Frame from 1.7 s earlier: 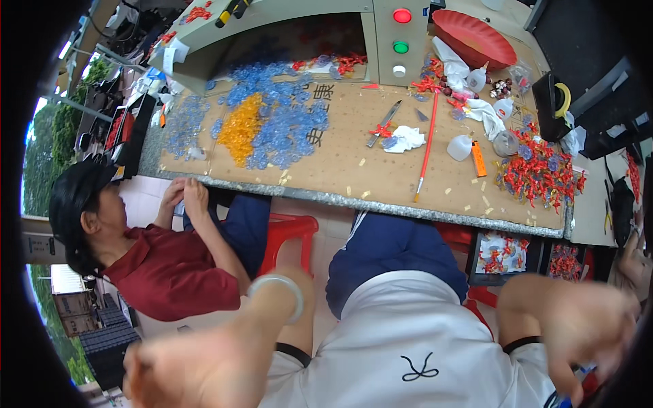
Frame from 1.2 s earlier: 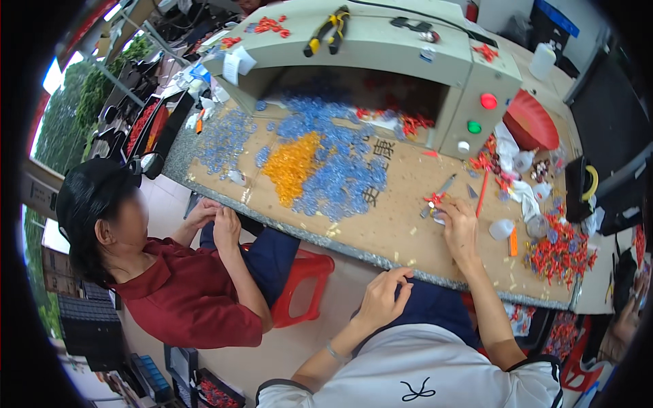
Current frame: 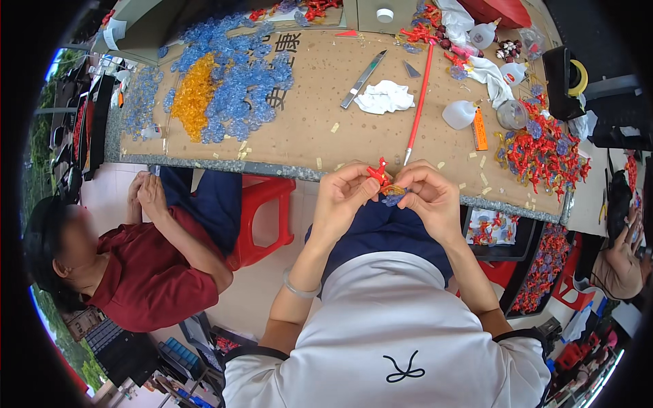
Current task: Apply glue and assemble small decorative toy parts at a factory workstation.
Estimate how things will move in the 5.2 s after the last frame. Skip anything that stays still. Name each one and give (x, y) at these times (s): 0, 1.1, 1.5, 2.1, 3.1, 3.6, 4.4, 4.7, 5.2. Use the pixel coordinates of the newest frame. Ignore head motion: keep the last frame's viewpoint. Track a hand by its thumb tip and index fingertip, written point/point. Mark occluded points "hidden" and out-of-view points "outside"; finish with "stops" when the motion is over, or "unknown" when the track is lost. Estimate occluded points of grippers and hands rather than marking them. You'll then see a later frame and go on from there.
red toy figure on amber and blue base: (385, 182) (388, 190) (394, 191) (395, 191) (434, 181) (440, 190) (405, 228) (378, 227) (342, 214)
left hand: (377, 177)/(384, 177) (386, 196)/(388, 196) (386, 199)/(392, 192) (389, 201)/(391, 192) (427, 192)/(428, 183) (441, 206)/(442, 200) (394, 226)/(396, 202) (381, 234)/(362, 192) (361, 215)/(347, 188)
right hand: (396, 199)/(397, 184) (394, 178)/(395, 184) (394, 176)/(408, 191) (396, 177)/(406, 191) unknown

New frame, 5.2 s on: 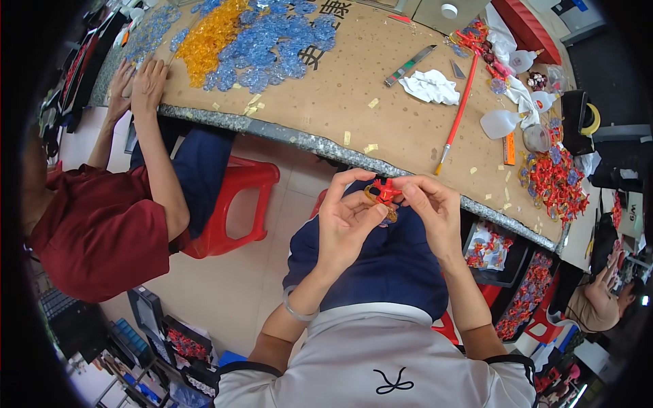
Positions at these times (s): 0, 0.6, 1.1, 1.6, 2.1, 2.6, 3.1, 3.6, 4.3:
red toy figure on amber and blue base: (385, 196) (401, 209) (391, 197) (389, 191) (363, 167) (378, 175) (391, 183) stops
long red paintbrush: (460, 113) (460, 113) (460, 113) (460, 113) (460, 113) (464, 119) (508, 215) (509, 237) (475, 127)
left hand: (385, 208)/(372, 174) (400, 218)/(399, 190) (390, 210)/(389, 185) (390, 203)/(386, 177) (362, 179)/(355, 152) (380, 189)/(374, 163) (392, 198)/(389, 170) (394, 201)/(393, 175) (392, 197)/(389, 171)
right hand: (403, 187)/(395, 184) (407, 188)/(406, 202) (418, 172)/(399, 188) (447, 181)/(429, 186) (445, 81)/(446, 77) (468, 124)/(480, 114) (448, 203)/(459, 195) (449, 212)/(451, 211) (464, 160)/(469, 145)

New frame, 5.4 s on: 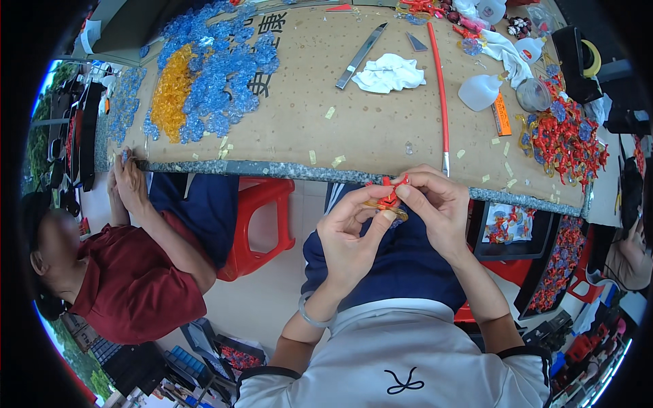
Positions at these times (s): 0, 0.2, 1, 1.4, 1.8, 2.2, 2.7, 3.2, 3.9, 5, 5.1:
red toy figure on amber and blue base: (389, 199) (388, 198) (377, 180) (380, 183) (380, 183) (380, 183) (378, 183) (379, 183) (373, 181) (411, 231) (412, 232)
white plastic glue bottle: (479, 92) (479, 92) (462, 183) (443, 211) (440, 211) (438, 211) (437, 213) (465, 186) (496, 154) (491, 126) (491, 126)
left hand: (392, 213)/(383, 185) (389, 210)/(382, 184) (374, 194)/(368, 165) (382, 197)/(372, 169) (380, 197)/(372, 169) (380, 197)/(372, 169) (377, 197)/(369, 169) (380, 196)/(370, 168) (379, 195)/(340, 158) (401, 234)/(408, 200) (401, 234)/(408, 201)
right hand: (401, 189)/(395, 184) (418, 186)/(414, 178) (443, 197)/(464, 157) (429, 224)/(447, 195) stops

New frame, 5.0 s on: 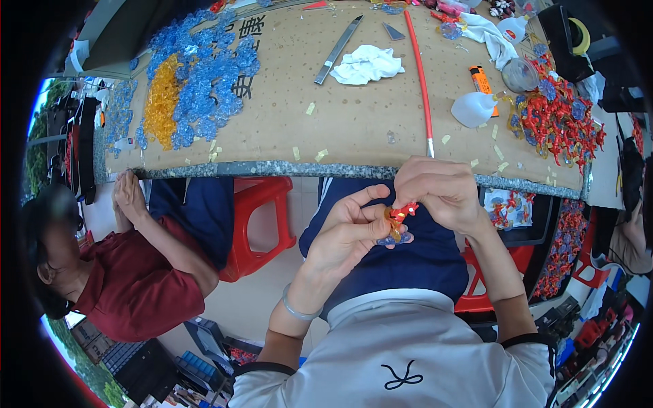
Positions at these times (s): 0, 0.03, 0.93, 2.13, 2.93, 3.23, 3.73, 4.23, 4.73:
red toy figure on amber and blue base: (397, 220) (397, 221) (393, 199) (366, 195) (328, 191) (340, 180) (358, 183) (340, 187) (335, 180)
crumpled white wiping cloth: (367, 65) (367, 65) (367, 65) (367, 65) (351, 63) (364, 196) (362, 197) (374, 133) (348, 61)
left hand: (387, 224)/(394, 190) (387, 224)/(394, 190) (392, 210)/(374, 179) (370, 197)/(359, 168) (320, 191)/(322, 162) (342, 188)/(326, 160) (340, 193)/(344, 168) (343, 197)/(328, 165) (336, 187)/(320, 162)
right hand: (410, 195)/(400, 198) (410, 196)/(400, 198) (415, 182)/(400, 180) (375, 173)/(384, 177) (377, 74)/(372, 65) (377, 185)/(370, 177) (365, 191)/(380, 171) (388, 124)/(389, 111) (419, 95)/(419, 75)

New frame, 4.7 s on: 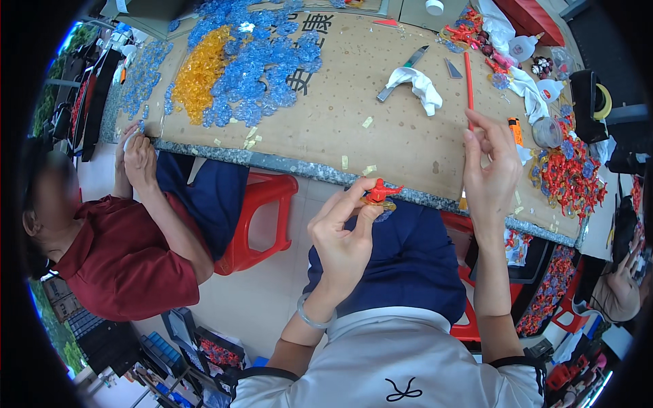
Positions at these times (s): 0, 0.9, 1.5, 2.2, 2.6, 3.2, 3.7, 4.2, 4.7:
red toy figure on amber and blue base: (379, 197) (394, 209) (403, 213) (393, 206) (395, 207) (396, 209) (400, 206) stops
long red paintbrush: (470, 120) (505, 141) (517, 138) (462, 123) stops
left hand: (377, 204)/(369, 177) (388, 216)/(392, 189) (393, 223)/(399, 198) (385, 213)/(387, 188) (388, 214)/(390, 188) (393, 213)/(398, 190) (394, 216)/(390, 176) (400, 214)/(394, 180) (397, 213)/(390, 181)
right hand: (470, 136)/(474, 118) (438, 182)/(444, 166) (451, 172)/(451, 159) (435, 194)/(436, 176) (422, 205)/(423, 195) (410, 203)/(409, 201) (415, 209)/(417, 207) (420, 210)/(422, 208) (420, 209)/(422, 203)

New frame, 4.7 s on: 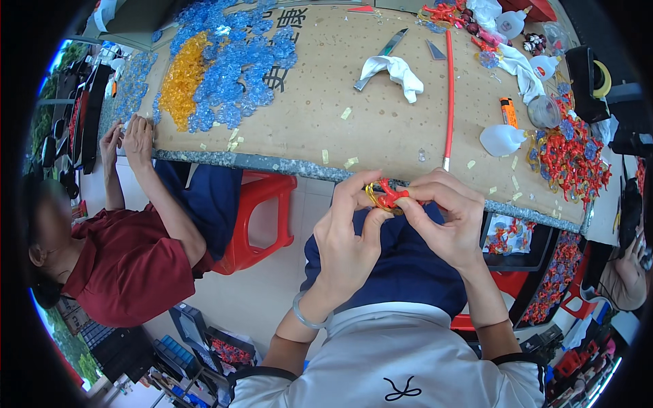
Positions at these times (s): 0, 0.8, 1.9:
left hand: (382, 206)/(370, 173) (392, 205)/(381, 178) (393, 213)/(385, 191)

